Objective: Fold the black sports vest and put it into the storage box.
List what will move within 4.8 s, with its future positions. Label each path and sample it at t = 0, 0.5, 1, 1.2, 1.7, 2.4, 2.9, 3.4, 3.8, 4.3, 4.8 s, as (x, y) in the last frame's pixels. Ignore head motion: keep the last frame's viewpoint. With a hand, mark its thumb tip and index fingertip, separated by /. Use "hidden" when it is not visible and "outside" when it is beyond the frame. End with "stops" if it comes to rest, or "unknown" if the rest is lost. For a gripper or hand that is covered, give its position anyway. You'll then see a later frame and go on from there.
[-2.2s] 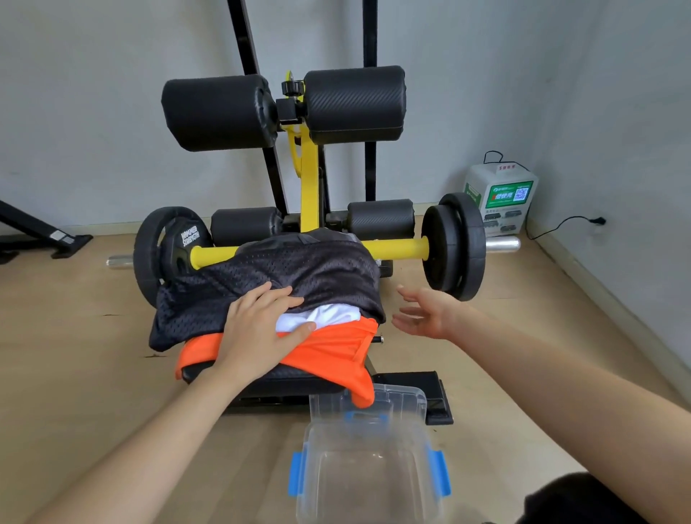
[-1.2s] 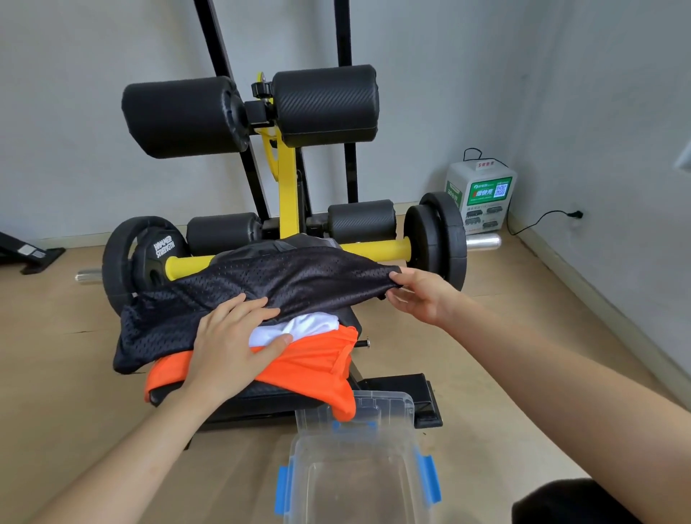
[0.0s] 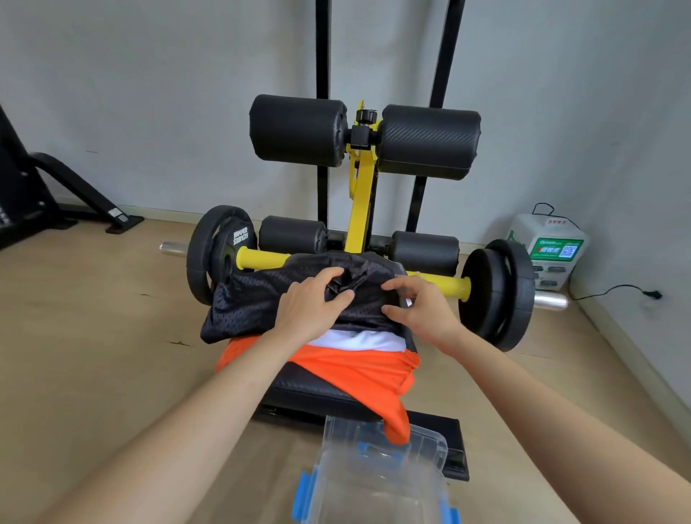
black mesh sports vest: (324, 292) (332, 293) (317, 298) (324, 298) (303, 294) (332, 291) (334, 303) (355, 301) (370, 303) (367, 300) (338, 303)
left hand: (351, 291)/(343, 268) (356, 295)/(361, 284) (280, 285)/(278, 257) (319, 309)/(324, 276) (267, 287)/(264, 250) (293, 291)/(289, 257) (286, 312)/(278, 274) (338, 314)/(341, 283) (364, 335)/(358, 299) (338, 333)/(325, 292) (324, 337)/(313, 288)
right hand: (384, 310)/(383, 289) (381, 318)/(377, 294) (350, 306)/(354, 285) (363, 298)/(363, 280) (349, 285)/(359, 268) (387, 267)/(378, 250) (377, 304)/(384, 279) (395, 294)/(387, 275) (405, 315)/(402, 295) (412, 310)/(406, 260) (363, 306)/(345, 253)

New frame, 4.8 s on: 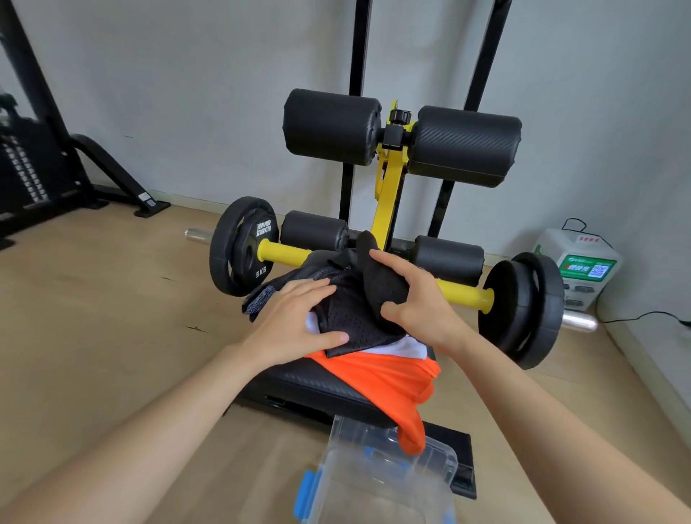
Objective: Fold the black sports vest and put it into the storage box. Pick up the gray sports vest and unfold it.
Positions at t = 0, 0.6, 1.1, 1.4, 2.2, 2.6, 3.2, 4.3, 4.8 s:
black mesh sports vest: (362, 303) (361, 311) (354, 307) (359, 314) outside outside outside outside outside
gray patterned sports vest: (318, 267) (318, 267) (318, 267) (318, 267) (318, 267) (318, 267) (318, 267) (318, 267) (370, 291)
left hand: (345, 336)/(336, 285) (348, 324)/(352, 305) (340, 337)/(339, 305) (354, 320)/(358, 262) outside/(394, 521) outside/(369, 517) outside/(351, 496) (380, 363)/(391, 354) (318, 294)/(302, 276)
right hand: (386, 308)/(372, 253) (390, 315)/(387, 301) (363, 326)/(372, 313) (373, 319)/(371, 299) (455, 504)/(452, 507) outside outside/(410, 517) (437, 381)/(440, 378) (389, 339)/(391, 315)

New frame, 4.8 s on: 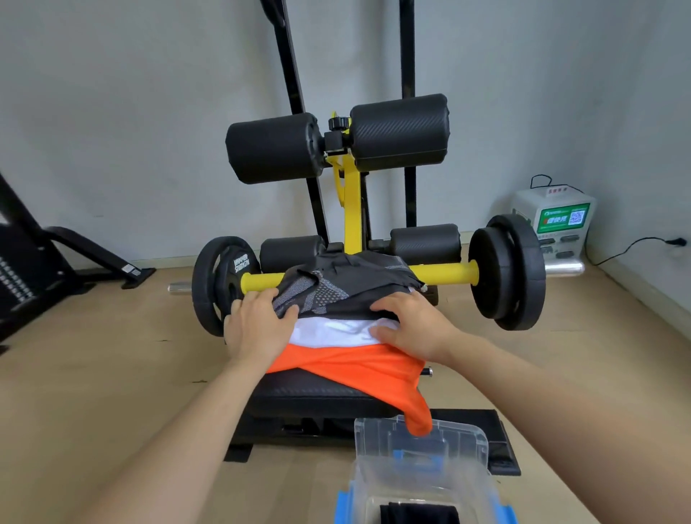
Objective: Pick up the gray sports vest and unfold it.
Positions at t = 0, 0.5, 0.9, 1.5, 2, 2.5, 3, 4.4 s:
gray patterned sports vest: (340, 286) (343, 284) (341, 287) (354, 292) (400, 292) (429, 301) (424, 329) (440, 363)
left hand: (294, 305)/(275, 293) (300, 287)/(299, 282) (339, 319)/(343, 317) (297, 320)/(300, 325) (327, 239)/(337, 254) (343, 251)/(347, 266) (409, 261)/(417, 268) (366, 283)/(361, 256)
right hand: (371, 328)/(370, 306) (370, 322)/(369, 298) (359, 320)/(337, 269) (415, 314)/(432, 311) (469, 275)/(480, 280) (506, 244)/(511, 260) (419, 298)/(410, 274) (470, 279)/(450, 266)

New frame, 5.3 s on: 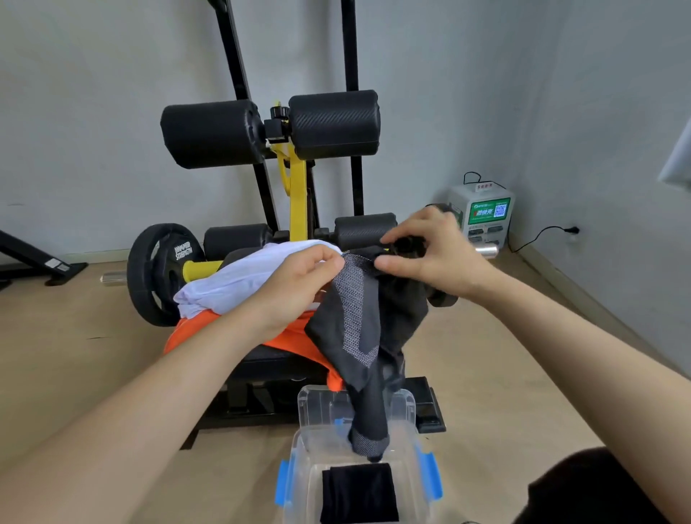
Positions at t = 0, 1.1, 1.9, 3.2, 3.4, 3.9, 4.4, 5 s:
gray patterned sports vest: (367, 324) (370, 342) (442, 320) (335, 346) (289, 343) (257, 375) (259, 335) (262, 284)
left hand: (341, 261)/(346, 272) (350, 234)/(351, 240) (427, 360)/(422, 339) (227, 247)/(237, 251) (155, 228)/(167, 235) (114, 275)/(107, 288) (112, 200)/(99, 217) (151, 163)/(147, 172)
right hand: (375, 261)/(380, 240) (381, 264)/(390, 255) (445, 213)/(441, 216) (403, 209)/(399, 217) (365, 196)/(357, 199) (335, 210)/(345, 225) (320, 153)/(331, 156) (304, 130)/(308, 134)

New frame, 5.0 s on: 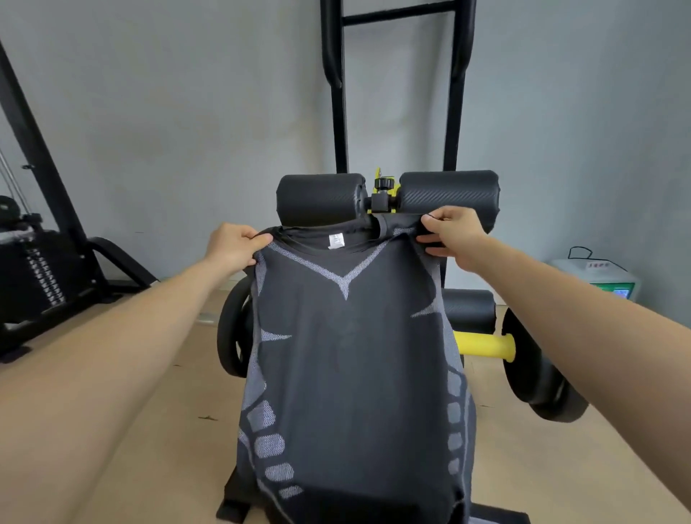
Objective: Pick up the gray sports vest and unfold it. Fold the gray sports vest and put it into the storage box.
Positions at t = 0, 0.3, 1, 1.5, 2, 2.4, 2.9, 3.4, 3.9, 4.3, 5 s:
gray patterned sports vest: (356, 378) (355, 376) (364, 432) (376, 439) (391, 434) (415, 450) (403, 465) (391, 442) (391, 452) (395, 443) (395, 424)
left hand: (268, 237)/(263, 245) (276, 231)/(273, 240) (287, 344)/(290, 342) (349, 430)/(355, 409) (412, 494)/(405, 439) (415, 496)/(403, 445) outside (472, 523)/outside (509, 517)/(488, 477) outside (369, 433)/(361, 448)
right hand: (423, 217)/(428, 222) (415, 222)/(417, 226) (451, 327)/(447, 327) (469, 428)/(469, 411) (475, 476)/(469, 467) outside/(539, 519) (538, 522)/(515, 493) (527, 512)/(527, 512) (491, 516)/(499, 514) (521, 447)/(527, 462) (486, 380)/(492, 398)

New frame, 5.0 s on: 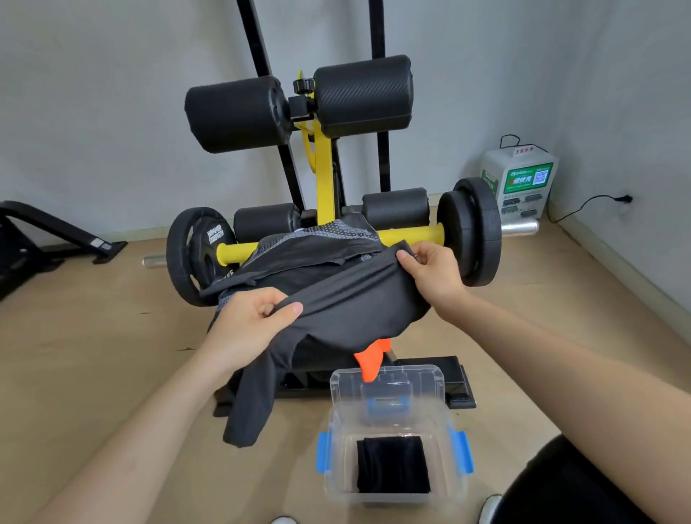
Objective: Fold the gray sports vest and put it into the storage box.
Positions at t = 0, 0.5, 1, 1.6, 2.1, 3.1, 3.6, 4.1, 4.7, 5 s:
gray patterned sports vest: (324, 297) (324, 279) (288, 290) (277, 297) (270, 292) (291, 292) (287, 287) (295, 269) (308, 277) (311, 275)
left hand: (298, 304)/(294, 318) (296, 244)/(294, 242) (264, 293)/(260, 274) (221, 343)/(208, 349) (176, 292)/(168, 273) (173, 374)/(186, 367) (279, 362)/(273, 341) (255, 308)/(256, 309) (254, 335)/(258, 333) (238, 308)/(241, 314)
right hand: (399, 252)/(404, 265) (389, 234)/(392, 241) (302, 285)/(297, 265) (286, 322)/(281, 276) (277, 313)/(281, 268) (283, 361)/(266, 340) (327, 333)/(316, 313) (337, 315)/(336, 297) (401, 295)/(398, 294) (409, 275)/(408, 280)

